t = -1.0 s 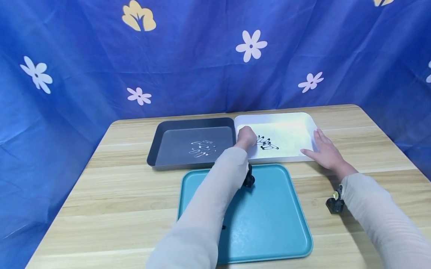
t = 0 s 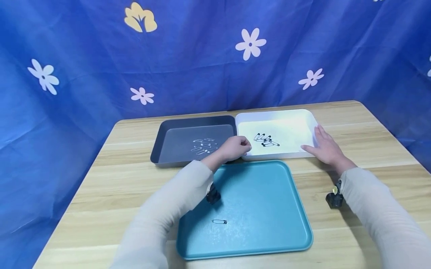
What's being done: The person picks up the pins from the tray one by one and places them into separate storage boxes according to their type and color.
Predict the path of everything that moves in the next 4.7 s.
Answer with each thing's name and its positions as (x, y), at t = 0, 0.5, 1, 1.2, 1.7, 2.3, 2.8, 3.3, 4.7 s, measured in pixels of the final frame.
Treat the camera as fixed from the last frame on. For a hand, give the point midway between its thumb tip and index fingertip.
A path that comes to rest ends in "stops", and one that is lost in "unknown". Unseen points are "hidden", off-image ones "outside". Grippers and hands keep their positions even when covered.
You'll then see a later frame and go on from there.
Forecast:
black safety pin: (220, 222) (220, 222) (220, 222) (220, 222) (220, 222) (219, 224) (230, 196) (250, 159) hidden
left hand: (239, 148) (225, 173) (209, 199) (206, 206) (205, 223) (204, 221) (214, 197) (234, 160) unknown

